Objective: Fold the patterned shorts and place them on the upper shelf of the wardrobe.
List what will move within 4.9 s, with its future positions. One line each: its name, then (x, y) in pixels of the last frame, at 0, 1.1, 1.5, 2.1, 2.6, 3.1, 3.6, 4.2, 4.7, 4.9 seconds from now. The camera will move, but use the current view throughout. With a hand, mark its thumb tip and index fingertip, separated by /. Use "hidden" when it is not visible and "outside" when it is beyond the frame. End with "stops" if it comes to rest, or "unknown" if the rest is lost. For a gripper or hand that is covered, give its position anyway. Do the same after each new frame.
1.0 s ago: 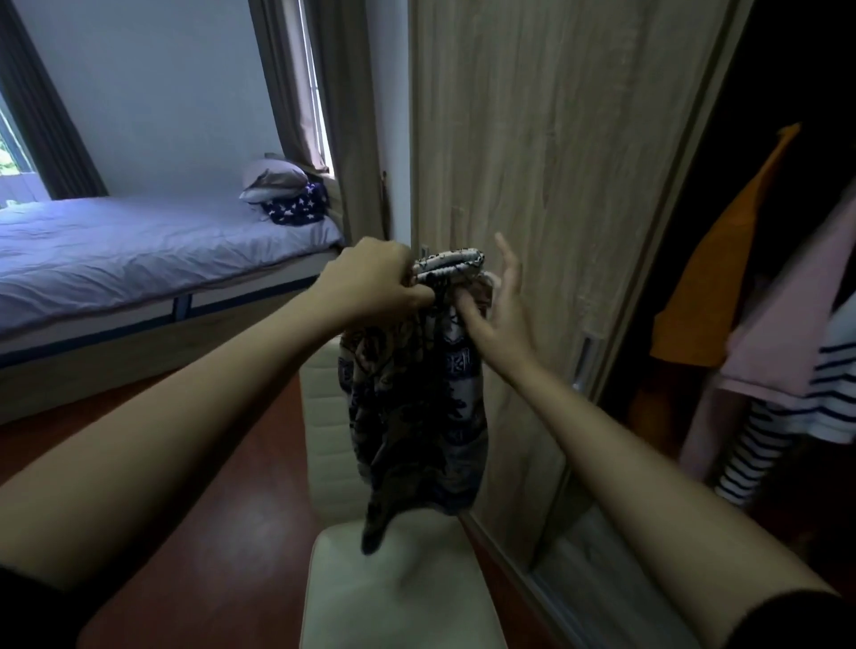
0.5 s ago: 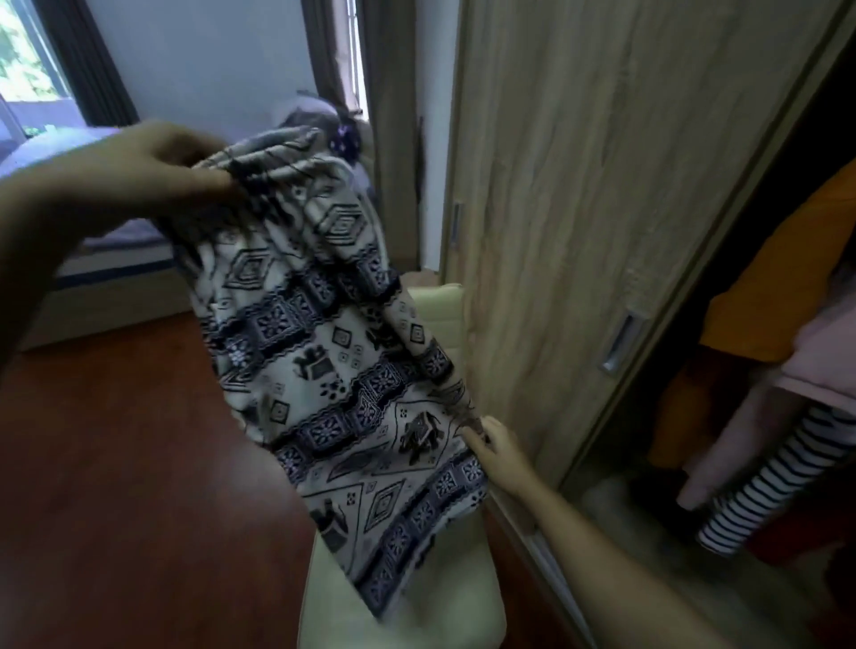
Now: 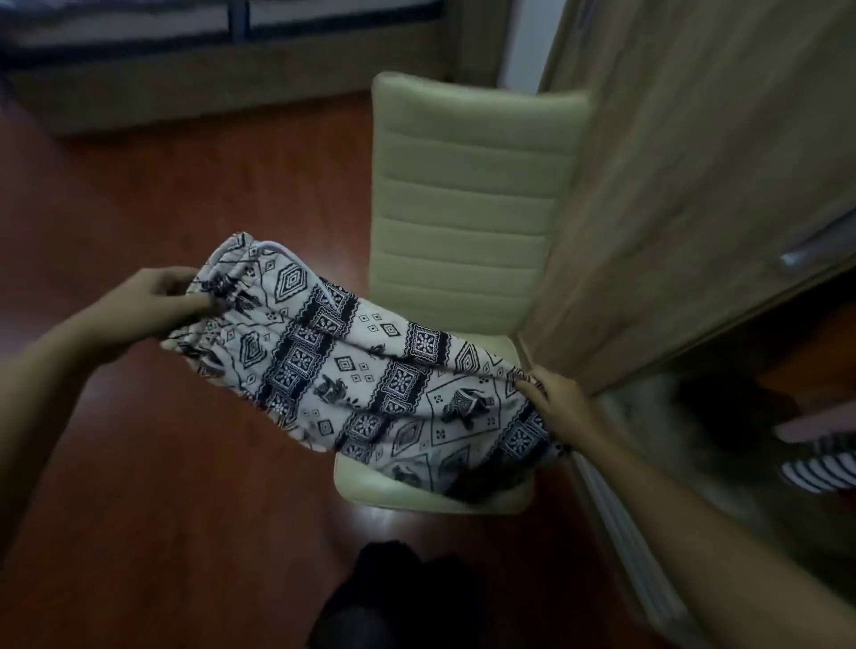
black and white patterned shorts: (368, 381) (436, 406) (432, 404) (435, 409) (437, 397) (442, 421) (446, 419) (442, 419) (450, 408) (497, 359)
left hand: (231, 302)/(224, 297) (448, 403)/(423, 373) (412, 356)/(398, 346) (404, 376)/(386, 375) (427, 344)/(425, 336) (448, 455)/(448, 431) (379, 382)/(378, 395) (413, 413)/(399, 392) (420, 400)/(409, 393) (458, 344)/(446, 333)
right hand: (515, 381)/(531, 398) (471, 412)/(482, 384) (486, 395)/(502, 377) (505, 391)/(507, 385) (490, 422)/(492, 417) (515, 396)/(505, 402) (511, 389)/(514, 397) (482, 425)/(505, 410) (490, 412)/(499, 408) (545, 367)/(548, 365)

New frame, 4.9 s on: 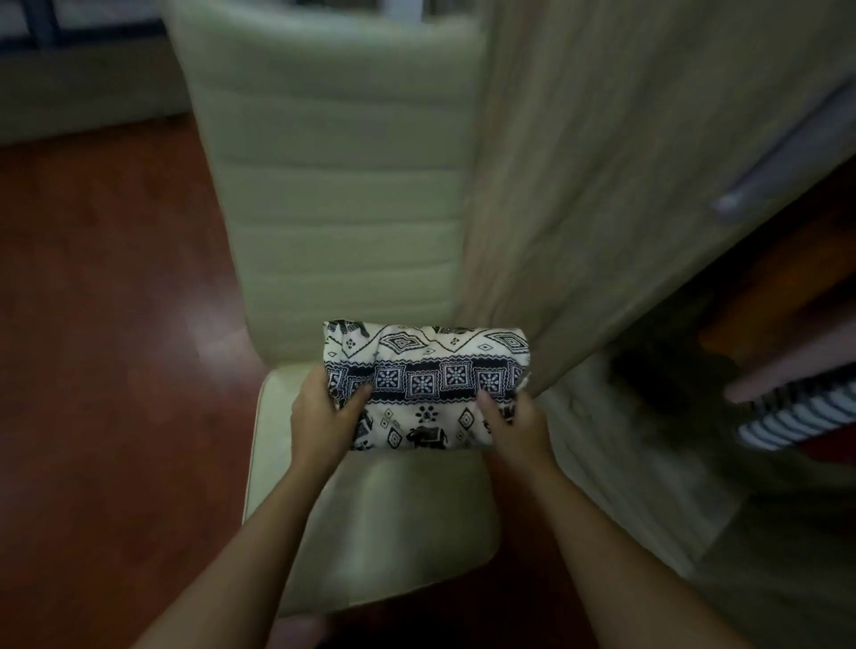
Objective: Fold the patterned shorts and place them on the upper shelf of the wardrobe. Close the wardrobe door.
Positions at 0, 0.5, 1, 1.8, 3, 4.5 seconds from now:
wooden sliding wardrobe door: (622, 167) (622, 167) (622, 167) (622, 167) (622, 167) outside

